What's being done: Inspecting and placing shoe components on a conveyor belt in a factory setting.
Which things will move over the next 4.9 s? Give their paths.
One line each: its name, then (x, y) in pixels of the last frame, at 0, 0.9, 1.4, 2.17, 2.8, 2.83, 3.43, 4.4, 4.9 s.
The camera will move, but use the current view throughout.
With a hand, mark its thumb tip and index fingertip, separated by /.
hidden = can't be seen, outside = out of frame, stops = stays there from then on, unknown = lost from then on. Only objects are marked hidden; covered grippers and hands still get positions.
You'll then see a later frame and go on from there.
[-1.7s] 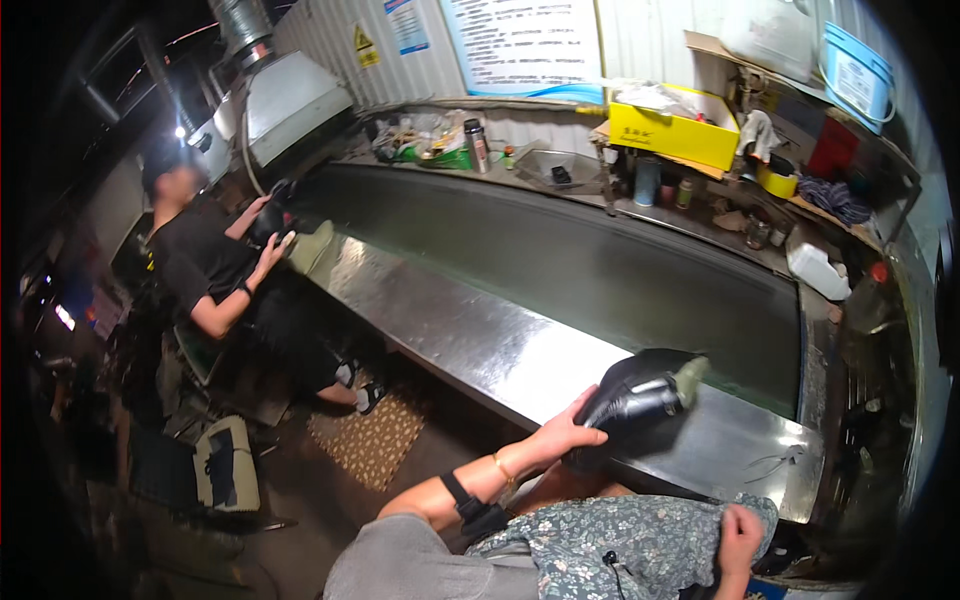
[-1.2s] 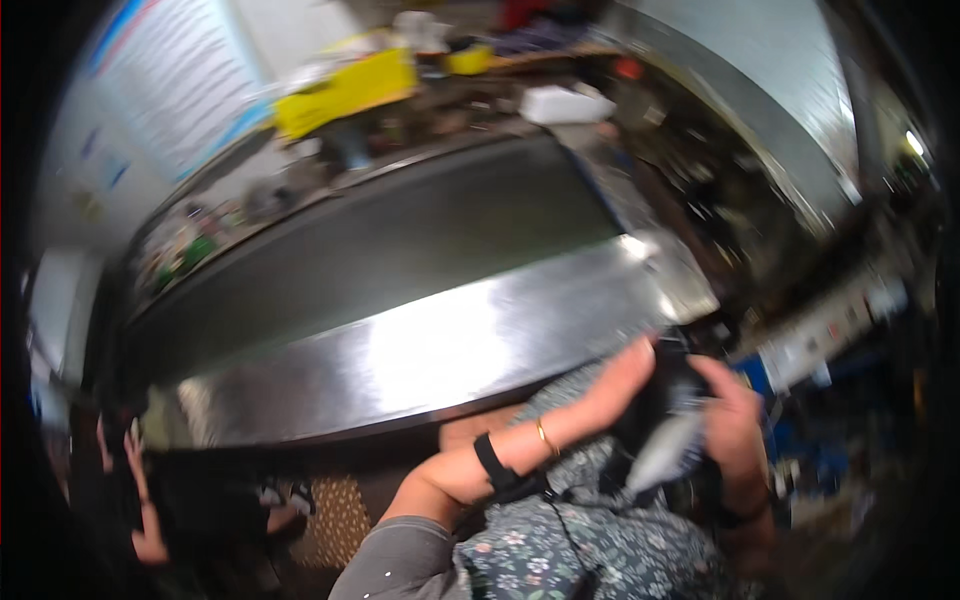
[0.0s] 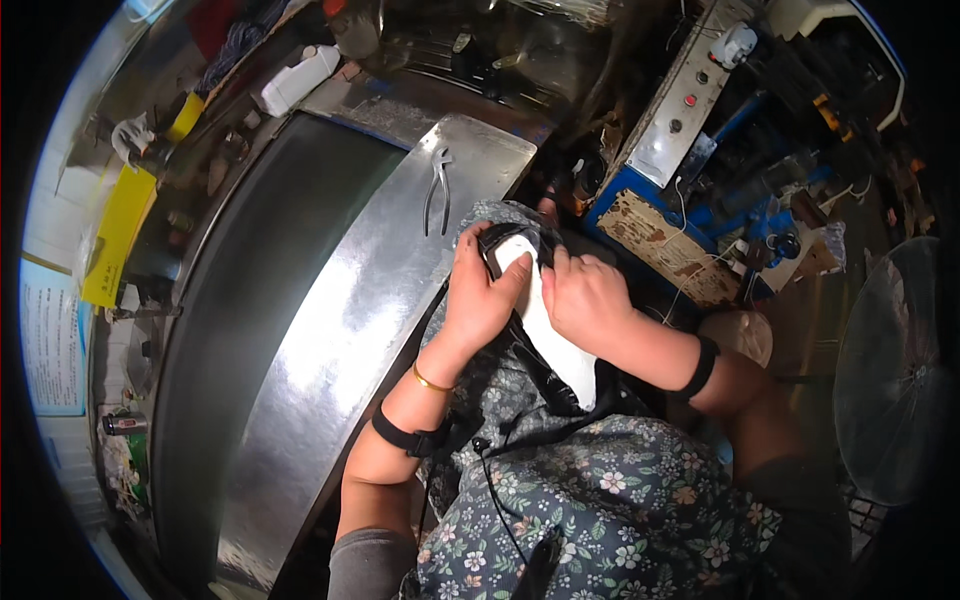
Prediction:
black leather shoe on a last with white insole: (540, 315) (505, 321) (518, 322) (532, 324) (604, 368) (602, 365) (466, 73) hidden hidden
left hand: (522, 259)/(488, 225) (483, 304)/(457, 271) (446, 234)/(493, 219) (523, 258)/(510, 222) (541, 316)/(540, 273) (505, 301)/(501, 266) (377, 291)/(352, 269) (379, 288)/(351, 265) unknown
right hand: (556, 281)/(562, 269) (522, 334)/(540, 278) (548, 324)/(549, 302) (534, 252)/(520, 218) (652, 312)/(627, 306) (642, 301)/(617, 298) (476, 57)/(482, 54) (474, 156)/(471, 133) (469, 152)/(477, 130)

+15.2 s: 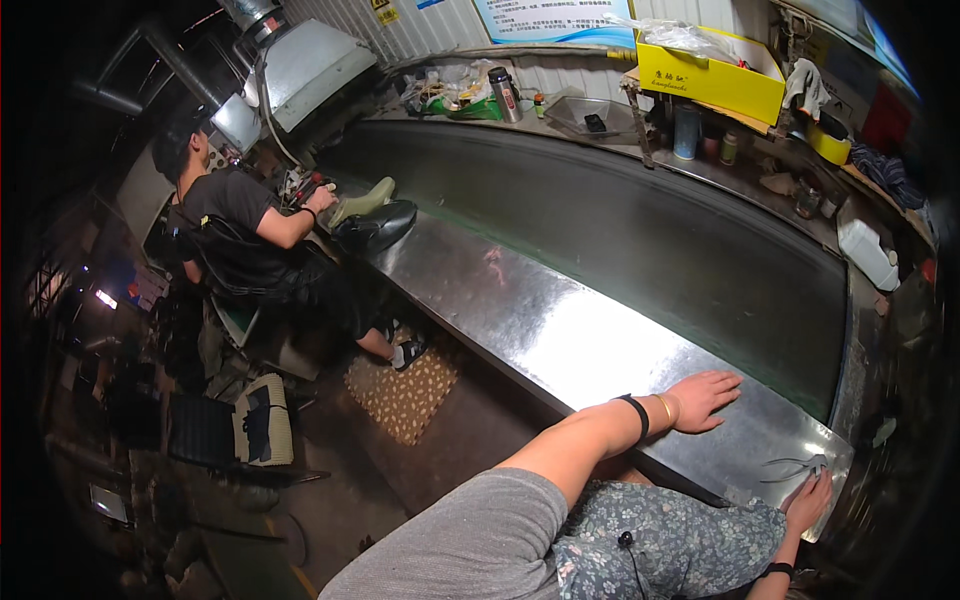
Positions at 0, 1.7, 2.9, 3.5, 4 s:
right hand: (815, 479)/(826, 470) (816, 480)/(826, 472) (816, 480)/(826, 472) (810, 487)/(825, 478) (796, 497)/(812, 482)

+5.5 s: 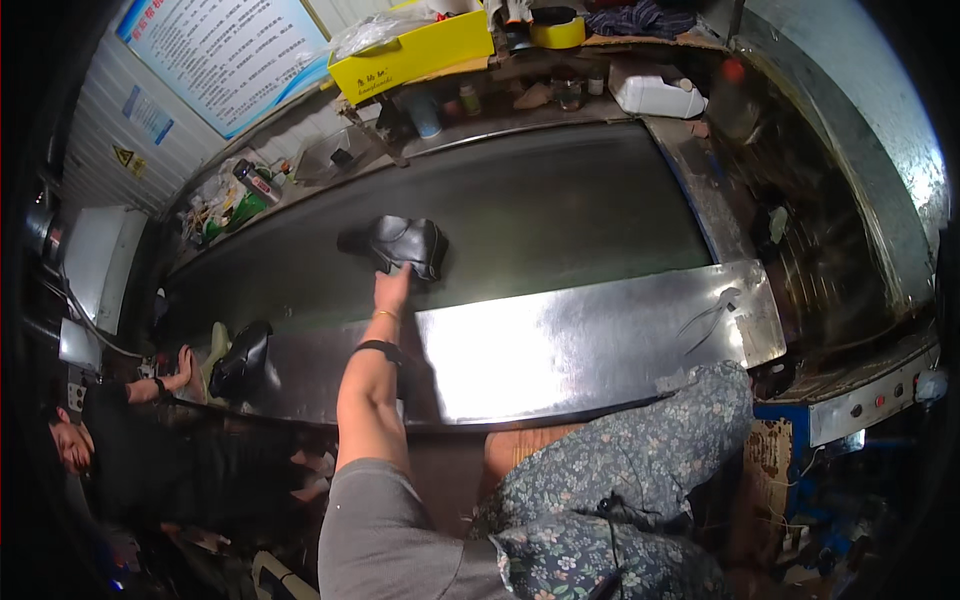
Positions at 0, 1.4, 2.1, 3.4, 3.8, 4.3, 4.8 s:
black leather shoe on a last with white insole: (396, 244) (708, 511) (709, 493) (697, 472) (678, 465) (678, 476) (689, 486)
left hand: (412, 267)/(382, 271) (732, 413)/(730, 427) (718, 477)/(731, 415) (737, 414)/(749, 408) (690, 436)/(679, 407) (700, 411)/(715, 387) (743, 432)/(755, 406)
right hand: (742, 478)/(746, 468) (711, 502)/(739, 472) (719, 491)/(731, 464) (710, 486)/(727, 453) (681, 482)/(728, 456) (690, 491)/(716, 460) (761, 401)/(746, 377)

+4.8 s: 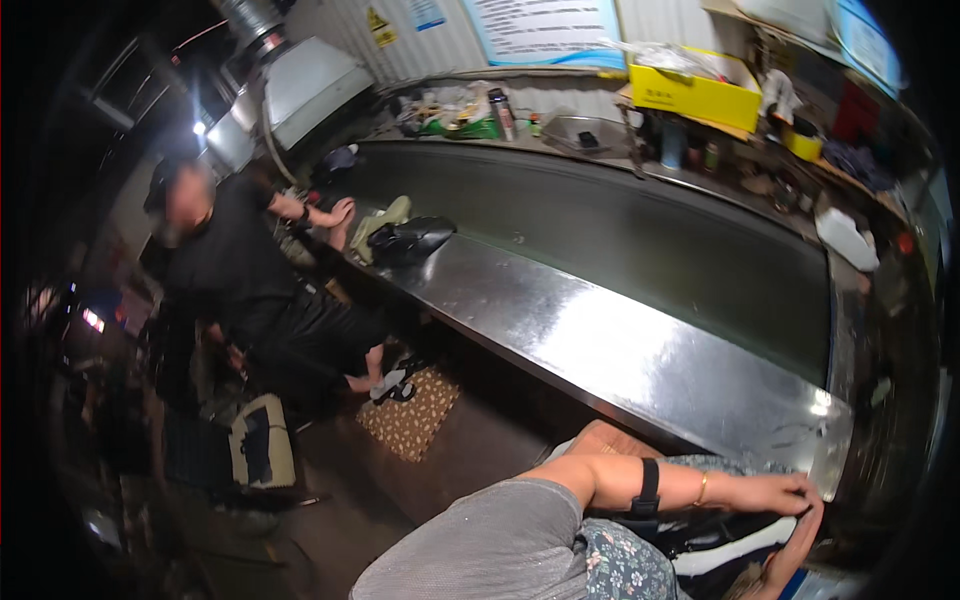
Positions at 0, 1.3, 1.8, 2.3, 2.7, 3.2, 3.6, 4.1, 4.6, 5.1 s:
black leather shoe on a last with white insole: (727, 549) (708, 595) (861, 491) hidden hidden hidden hidden hidden hidden (874, 412)
left hand: (797, 515)/(812, 501) (742, 506)/(767, 486) (680, 395)/(691, 370) (695, 396)/(706, 364) unknown
right hand: (812, 508)/(811, 485) outside (848, 544)/(847, 538) unknown

